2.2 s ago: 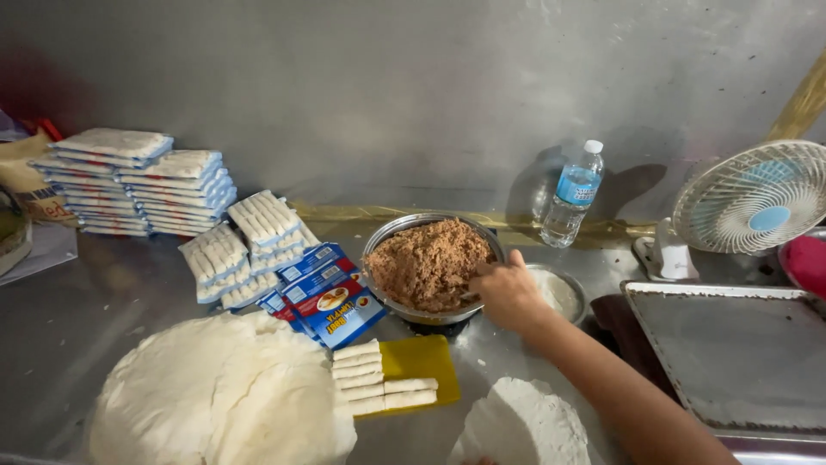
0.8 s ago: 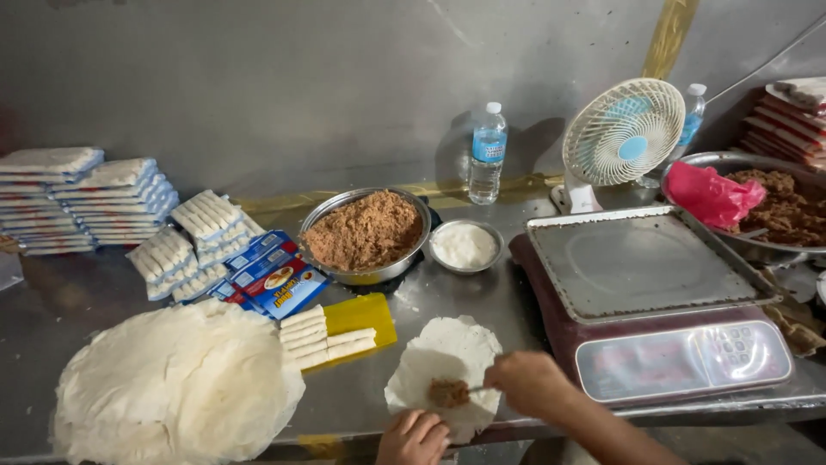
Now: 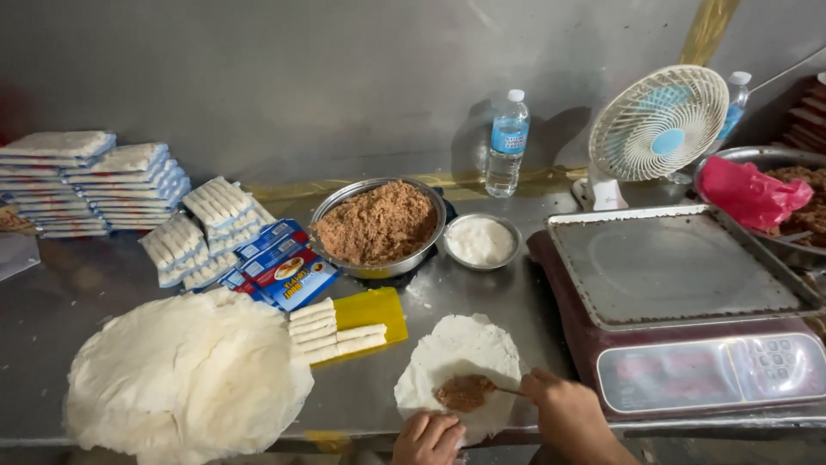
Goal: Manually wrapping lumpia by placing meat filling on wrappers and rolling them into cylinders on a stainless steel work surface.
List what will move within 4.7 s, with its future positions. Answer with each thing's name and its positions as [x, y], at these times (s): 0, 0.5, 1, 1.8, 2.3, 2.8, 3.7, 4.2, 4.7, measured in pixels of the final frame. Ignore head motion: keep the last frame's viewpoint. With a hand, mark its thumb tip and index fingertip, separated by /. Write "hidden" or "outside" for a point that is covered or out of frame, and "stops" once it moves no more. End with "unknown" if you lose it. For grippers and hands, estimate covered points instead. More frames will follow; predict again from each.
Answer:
metal fork: [497, 387] [480, 296] [428, 243] [439, 244] stops
lumpia wrapper: [460, 375] [456, 377] [454, 372] [457, 360] [458, 354] [438, 357] [443, 345] [446, 339] [447, 335]
left hand: [457, 432]/[461, 428] [458, 431]/[460, 429] [452, 417]/[451, 435] [444, 398]/[452, 387] [445, 379]/[449, 345] [433, 390]/[418, 366] [439, 371]/[436, 372] [437, 356]/[440, 348] [428, 338]/[434, 335]
right hand: [546, 402]/[530, 394] [520, 320]/[510, 312] [456, 261]/[431, 248] [466, 395]/[467, 391] [480, 388]/[475, 372] [466, 385]/[453, 369] [452, 371]/[446, 367] [455, 351]/[454, 351] [459, 329]/[457, 331]

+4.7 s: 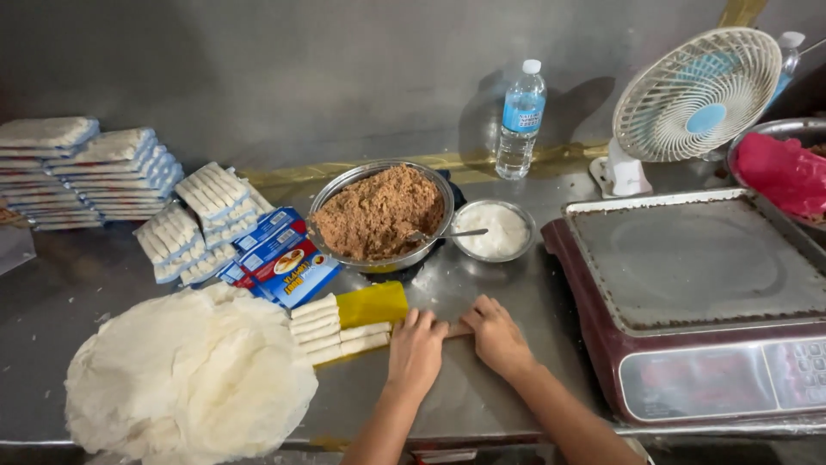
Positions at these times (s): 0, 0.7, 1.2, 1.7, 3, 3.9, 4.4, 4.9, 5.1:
lumpia wrapper: [457, 329] [461, 372] [438, 344] [358, 320] stops
lumpia wrapper: hidden hidden hidden hidden [483, 380] [496, 421] [501, 407] [503, 393] [501, 389]
left hand: [437, 333]/[443, 329] [453, 374]/[459, 369] [363, 360]/[333, 328] [362, 359]/[335, 335] [408, 389]/[431, 375] unknown
right hand: [469, 322]/[468, 324] [479, 386]/[473, 369] [454, 339]/[440, 335] [374, 320]/[357, 317] [554, 322]/[542, 313] [535, 447]/[516, 452] [548, 404]/[568, 384] [486, 419]/[482, 416] [485, 416]/[481, 415]

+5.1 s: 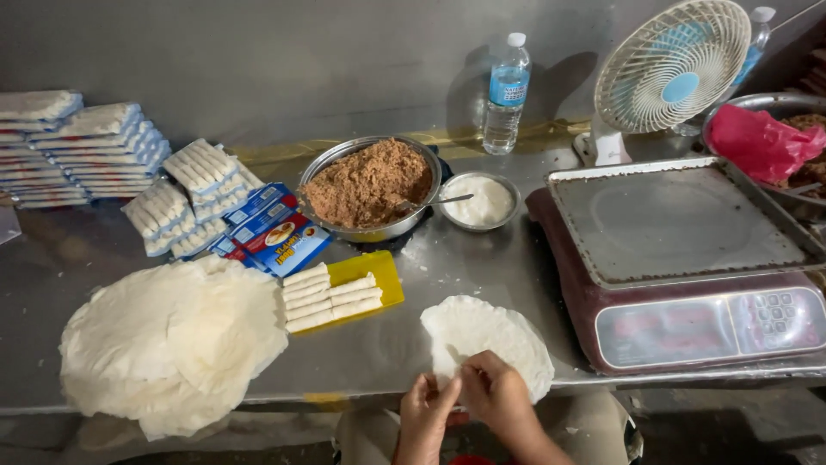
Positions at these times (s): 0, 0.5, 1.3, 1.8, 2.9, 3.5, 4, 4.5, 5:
lumpia wrapper: [485, 346] [477, 351] [466, 359] [470, 363] [482, 356] [473, 356] [469, 364] [474, 338] [465, 312]
left hand: [453, 376]/[444, 379] [448, 359]/[447, 358] [435, 339]/[434, 337] [448, 349]/[439, 344] [466, 331]/[465, 337] [480, 341]/[465, 331] [462, 331]/[450, 328] [449, 331]/[447, 326] [363, 338]/[286, 284]
right hand: [470, 371]/[467, 370] [486, 348]/[481, 353] [483, 346]/[477, 349] [472, 338]/[471, 335] [485, 344]/[489, 336] [482, 338]/[480, 342] [468, 342]/[465, 341] [472, 327]/[472, 336] [462, 324]/[462, 331]

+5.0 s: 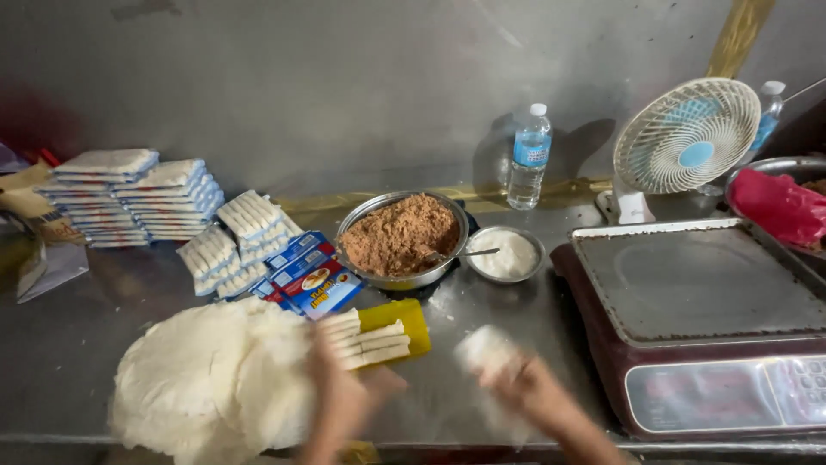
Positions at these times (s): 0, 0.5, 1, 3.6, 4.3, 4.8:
metal fork: [465, 254] [465, 254] [465, 254] [456, 242] [528, 416] [487, 412]
lumpia wrapper: [490, 362] [468, 384] [461, 396] [477, 386] [466, 403] [465, 403]
left hand: [390, 383]/[322, 326] [494, 450]/[466, 388] [470, 447]/[470, 416] [460, 432]/[460, 424] [441, 453]/[449, 445] [443, 464]/[454, 452]
right hand: [487, 374]/[487, 380] [515, 293]/[506, 280] [467, 368]/[459, 334] [470, 233]/[467, 237] [580, 401]/[564, 414] [520, 405]/[507, 409]

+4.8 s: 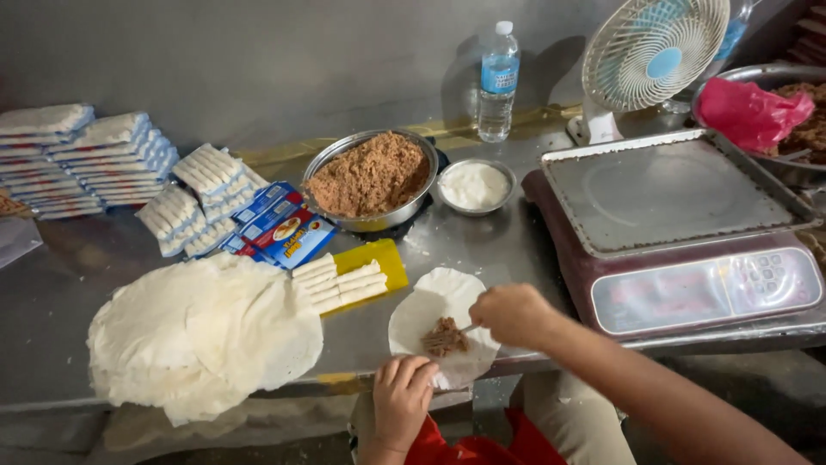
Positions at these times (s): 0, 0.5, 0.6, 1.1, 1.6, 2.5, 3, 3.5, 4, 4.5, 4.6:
metal fork: [465, 331] [475, 305] [467, 304] [474, 332] [452, 289] [421, 178] stops
lumpia wrapper: [444, 325] [444, 326] [445, 326] [442, 316] [442, 316] [443, 302] [444, 310] [431, 301] [432, 306] [435, 298] [433, 294]
left hand: [427, 381]/[436, 368] [448, 371]/[449, 367] [447, 372]/[446, 369] [416, 357]/[419, 335] [430, 337]/[397, 294] [416, 313]/[403, 287] [439, 348]/[440, 343] [447, 332]/[432, 288] [431, 340]/[416, 318] [428, 321]/[432, 316] [425, 315]/[426, 314]
right hand: [496, 321]/[484, 326] [515, 306]/[495, 306] [512, 303]/[499, 307] [514, 335]/[503, 329] [485, 291]/[473, 290] [482, 258]/[474, 260] [461, 344]/[449, 339] [461, 340]/[453, 326] [463, 340]/[450, 322] [447, 332]/[438, 321] [443, 325]/[433, 312]

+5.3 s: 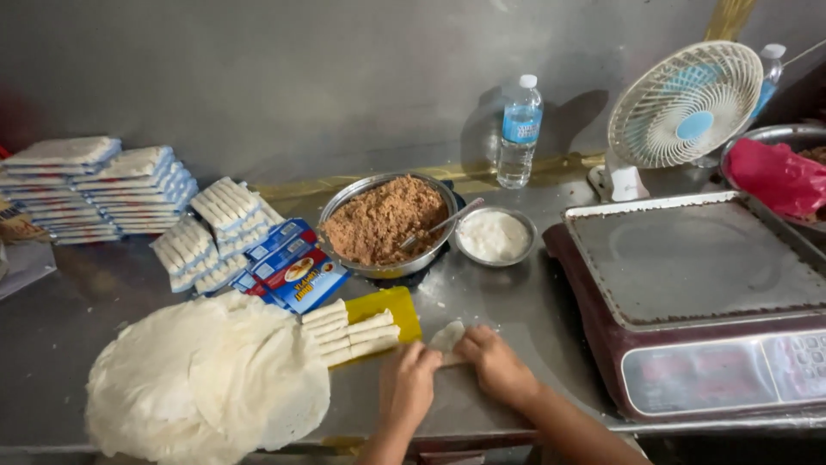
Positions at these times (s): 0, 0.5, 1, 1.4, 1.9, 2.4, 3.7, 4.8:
metal fork: [440, 225] [440, 225] [440, 225] [440, 225] [440, 225] [440, 225] [440, 225] [424, 235]
lumpia wrapper: [449, 347] [451, 333] [459, 369] [447, 354] [373, 313] stops
lumpia wrapper: [271, 382] [271, 382] [271, 382] [271, 382] [271, 382] [271, 382] [471, 387] hidden
left hand: [432, 360]/[439, 362] [433, 337]/[435, 334] [450, 381]/[449, 370] [389, 356]/[394, 336] [397, 378]/[381, 349] [378, 374]/[374, 351] [505, 451]/[469, 412] unknown
right hand: [466, 356]/[452, 349] [460, 331]/[457, 331] [482, 380]/[455, 374] [461, 364]/[451, 348] [374, 307]/[374, 313] [399, 314]/[363, 290] [508, 271]/[492, 261] [445, 227]/[429, 228]

